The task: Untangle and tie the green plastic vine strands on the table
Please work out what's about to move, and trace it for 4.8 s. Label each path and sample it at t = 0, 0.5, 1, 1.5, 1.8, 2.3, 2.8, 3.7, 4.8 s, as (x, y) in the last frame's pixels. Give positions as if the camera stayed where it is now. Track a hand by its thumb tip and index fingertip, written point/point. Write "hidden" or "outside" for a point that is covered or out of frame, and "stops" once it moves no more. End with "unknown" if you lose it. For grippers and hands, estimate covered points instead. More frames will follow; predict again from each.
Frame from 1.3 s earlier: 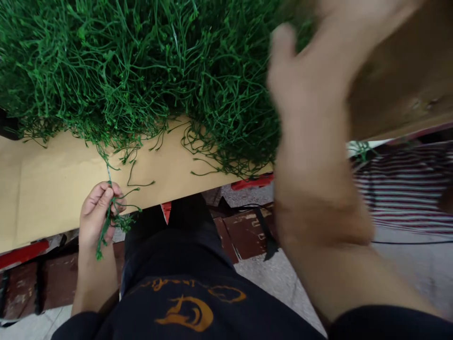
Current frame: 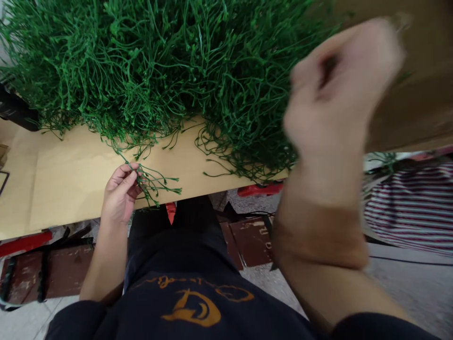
green plastic vine sprig: (142, 178) (157, 177) (166, 181) (165, 178) (163, 177) (183, 207) (163, 173) (167, 167) (178, 172)
left hand: (139, 173)/(134, 168) (159, 172)/(155, 166) (173, 176)/(167, 181) (172, 174)/(163, 180) (167, 174)/(163, 182) (178, 196)/(172, 205) (168, 167)/(160, 176) (170, 164)/(165, 171) (179, 172)/(174, 186)
right hand: (265, 94)/(257, 104) (160, 174)/(157, 172) (175, 159)/(180, 164) (174, 168)/(176, 174) (171, 160)/(179, 171) (242, 91)/(254, 123) (236, 111)/(233, 97) (169, 163)/(175, 169) (180, 140)/(184, 152)

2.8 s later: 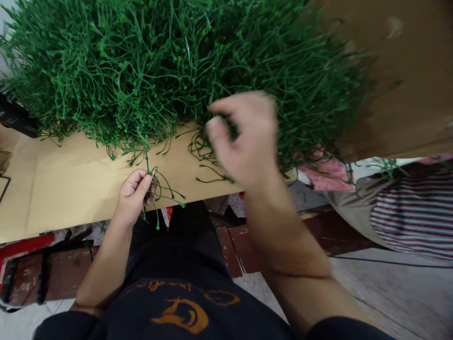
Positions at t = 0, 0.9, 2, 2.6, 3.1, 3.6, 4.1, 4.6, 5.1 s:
green plastic vine sprig: (151, 182) (156, 176) (167, 181) (160, 198) (153, 177) (158, 175) (155, 174) (161, 176) (157, 172)
left hand: (155, 178)/(149, 185) (158, 173)/(155, 180) (168, 181)/(165, 194) (161, 194)/(159, 206) (159, 172)/(155, 181) (162, 180)/(158, 181) (154, 175)/(155, 173) (163, 181)/(162, 192) (158, 176)/(158, 187)
right hand: (216, 125)/(214, 111) (157, 173)/(164, 178) (168, 150)/(173, 162) (320, 2)/(308, 43) (158, 175)/(156, 177) (166, 159)/(171, 168) (161, 168)/(163, 179) (164, 164)/(173, 178) (161, 151)/(169, 166)

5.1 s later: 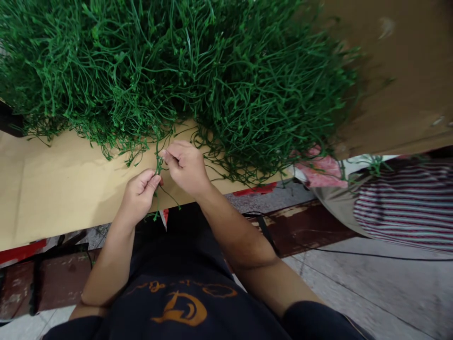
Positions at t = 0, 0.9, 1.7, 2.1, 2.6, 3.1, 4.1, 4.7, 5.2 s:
green plastic vine sprig: (158, 172) (146, 173) (145, 182) (146, 180) (151, 171) (150, 173) (147, 173) (151, 176) (148, 176)
left hand: (159, 176)/(159, 188) (149, 170)/(150, 179) (148, 179)/(142, 194) (145, 166)/(149, 182) (155, 165)/(154, 170) (156, 168)/(149, 171) (155, 165)/(149, 174) stops
right hand: (162, 150)/(170, 166) (160, 170)/(166, 181) (162, 173)/(168, 187) (204, 104)/(196, 137) (160, 165)/(164, 174) (149, 176)/(160, 182) (145, 179)/(158, 177) (153, 173)/(159, 178) (150, 169)/(162, 180)

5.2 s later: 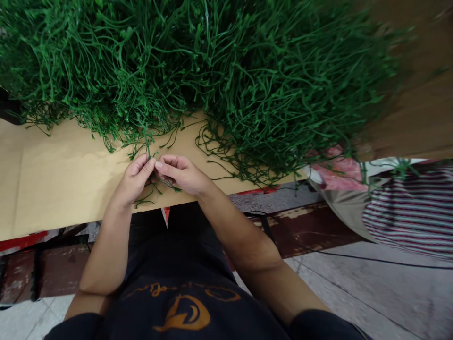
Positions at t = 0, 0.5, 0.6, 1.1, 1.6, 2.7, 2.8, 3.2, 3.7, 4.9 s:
green plastic vine sprig: (152, 171) (131, 183) (133, 179) (143, 171) (152, 168) (142, 168) (144, 167) (144, 165) (145, 169) (124, 163)
left hand: (160, 161)/(154, 171) (128, 151)/(126, 173) (120, 146)/(122, 169) (143, 152)/(142, 164) (153, 156)/(152, 161) (140, 149)/(142, 153) (142, 149)/(144, 153) (143, 152)/(145, 155) (142, 153)/(144, 157) (107, 147)/(118, 150)
right hand: (155, 163)/(167, 175) (181, 128)/(184, 156) (191, 119)/(187, 150) (138, 175)/(157, 176) (160, 160)/(165, 169) (289, 69)/(325, 25) (268, 83)/(294, 46) (147, 166)/(148, 163) (149, 158)/(159, 166) (149, 184)/(150, 184)

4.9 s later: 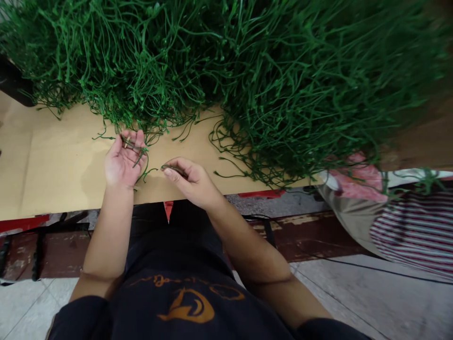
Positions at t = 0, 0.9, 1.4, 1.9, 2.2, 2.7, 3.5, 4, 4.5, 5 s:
green plastic vine sprig: (134, 151) (19, 225) hidden hidden hidden hidden hidden hidden hidden hidden
green plastic vine sprig: hidden hidden hidden hidden hidden (121, 168) (162, 146) (164, 157) (144, 174) (241, 155)
left hand: (118, 132)/(130, 136) (25, 231)/(38, 233) unknown
right hand: (161, 173)/(161, 174) (282, 111)/(273, 119) unknown

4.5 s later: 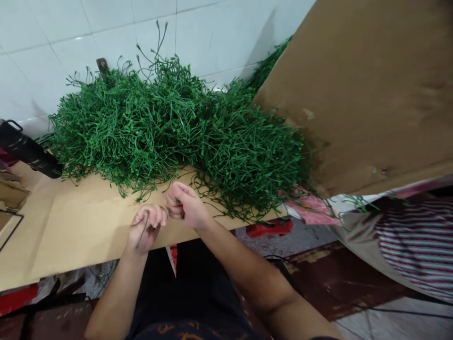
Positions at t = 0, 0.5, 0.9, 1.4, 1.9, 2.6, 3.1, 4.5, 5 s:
green plastic vine sprig: (145, 223) (208, 205) hidden hidden hidden hidden hidden hidden hidden
green plastic vine sprig: hidden hidden hidden hidden (94, 165) (142, 212) (152, 210) stops
left hand: (153, 210)/(153, 224) (207, 196)/(214, 203) (221, 167)/(229, 167) (127, 131)/(123, 123) (95, 148)/(94, 140) (141, 205)/(145, 193) (150, 209)/(152, 195) (154, 202)/(153, 206) (153, 203)/(153, 201)
right hand: (168, 186)/(174, 198) (253, 97)/(263, 106) (229, 143)/(226, 137) (215, 167)/(210, 167) (192, 195)/(190, 199) (148, 217)/(148, 206) (157, 208)/(158, 207) (153, 210)/(160, 219) (166, 205)/(174, 214)

